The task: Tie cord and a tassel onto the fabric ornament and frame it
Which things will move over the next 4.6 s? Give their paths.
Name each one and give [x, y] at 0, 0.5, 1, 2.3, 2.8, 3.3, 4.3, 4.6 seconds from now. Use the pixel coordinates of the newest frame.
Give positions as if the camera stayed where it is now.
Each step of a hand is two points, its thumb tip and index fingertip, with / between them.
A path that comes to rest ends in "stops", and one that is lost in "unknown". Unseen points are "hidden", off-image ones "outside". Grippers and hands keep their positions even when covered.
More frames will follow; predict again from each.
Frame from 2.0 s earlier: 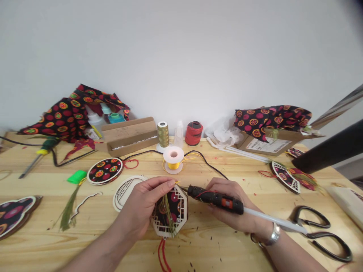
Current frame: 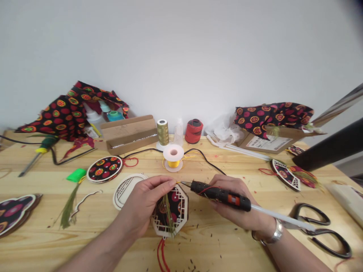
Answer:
black hot glue gun: [222, 196] [222, 196] [222, 196] [222, 195] [222, 196] [223, 195] [217, 188] [219, 183]
right hand: [211, 204]/[209, 201] [212, 203]/[211, 203] [214, 203]/[211, 203] [212, 202]/[216, 205] [212, 203]/[216, 205] [215, 202]/[217, 204] [222, 187]/[220, 187] [230, 180]/[221, 179]

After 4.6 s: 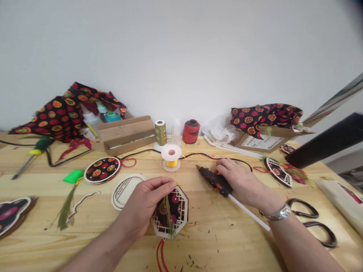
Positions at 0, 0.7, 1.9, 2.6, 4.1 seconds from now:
black hot glue gun: [216, 181] [223, 177] stops
right hand: [226, 178]/[218, 177] [187, 178]/[186, 186] [183, 184]/[194, 197] [185, 187]/[195, 196] [186, 179]/[188, 191]

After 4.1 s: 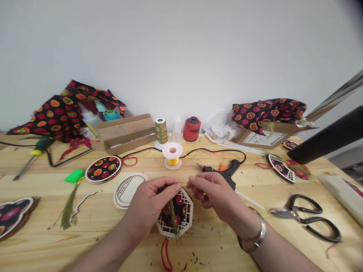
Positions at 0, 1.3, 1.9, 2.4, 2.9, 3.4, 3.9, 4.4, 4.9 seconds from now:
octagonal framed fabric ornament with tassel: [175, 213] [175, 214] [175, 214] [173, 219] [174, 221] [174, 222] [174, 220] [174, 218] [174, 214]
right hand: [188, 177]/[190, 189] [186, 179]/[193, 195] [184, 185]/[185, 186] [184, 188]/[185, 187] [186, 184]/[186, 187] [185, 184]/[187, 190] [187, 181]/[185, 186] [185, 184]/[185, 183] [188, 178]/[184, 180]

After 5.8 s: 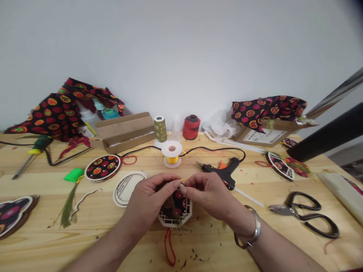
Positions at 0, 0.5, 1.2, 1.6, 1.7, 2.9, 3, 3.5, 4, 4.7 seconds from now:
octagonal framed fabric ornament with tassel: [175, 206] [178, 197] [180, 190] [181, 186] [181, 185] [183, 213] [185, 219] [194, 230] [194, 227] [193, 226]
left hand: [181, 181]/[181, 178] [176, 178]/[173, 173] [168, 179]/[172, 178] [171, 186]/[174, 184] [171, 187]/[174, 184] [168, 170]/[170, 159] [169, 170]/[167, 159] [185, 200]/[189, 192] [187, 199]/[187, 200] [187, 197]/[185, 202]
right hand: [181, 189]/[182, 194] [184, 183]/[185, 187] [186, 179]/[186, 184] [187, 176]/[189, 181] [187, 176]/[189, 181] [187, 196]/[191, 201] [189, 199]/[191, 203] [194, 207]/[194, 207] stops

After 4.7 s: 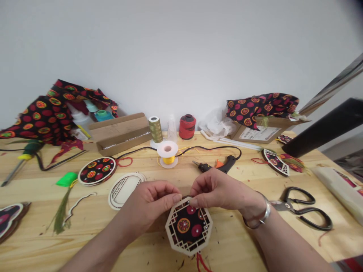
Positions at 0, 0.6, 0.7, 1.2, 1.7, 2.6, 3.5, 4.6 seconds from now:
octagonal framed fabric ornament with tassel: [189, 226] [187, 223] [187, 224] [187, 223] [190, 229] [189, 224] [165, 169] [177, 182]
left hand: [183, 197]/[181, 202] [183, 195]/[179, 202] [183, 195]/[178, 202] [184, 195]/[179, 202] [177, 183]/[184, 190] [188, 206]/[192, 206] [158, 168]/[162, 164] [170, 175]/[175, 168]
right hand: [188, 206]/[191, 206] [187, 203]/[189, 204] [186, 203]/[189, 204] [186, 204]/[188, 204] [189, 207]/[193, 209] [185, 193]/[188, 203] [177, 183]/[174, 178] [189, 178]/[192, 186]

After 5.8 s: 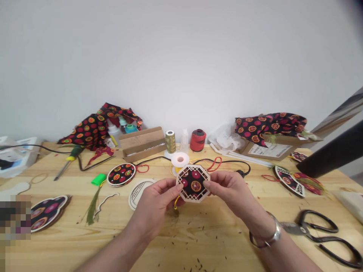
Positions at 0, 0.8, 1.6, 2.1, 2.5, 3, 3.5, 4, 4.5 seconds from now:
octagonal framed fabric ornament with tassel: [193, 184] [100, 169] [113, 171] [121, 172] stops
round wooden lattice frame: [140, 194] [140, 194] [140, 194] [140, 194] [146, 194] [182, 195] [174, 184] [174, 183] [186, 194]
plain round wooden disc: hidden hidden hidden hidden hidden [185, 196] [192, 191] [191, 224] [187, 227]
left hand: [186, 183]/[187, 181] [90, 182]/[87, 177] unknown
right hand: [203, 182]/[203, 188] [196, 187]/[194, 191] [196, 189]/[193, 191] [192, 195]/[190, 200] [184, 210]/[182, 215] [194, 183]/[189, 190] [199, 182]/[191, 178] [193, 210]/[183, 206] [184, 220]/[188, 171]

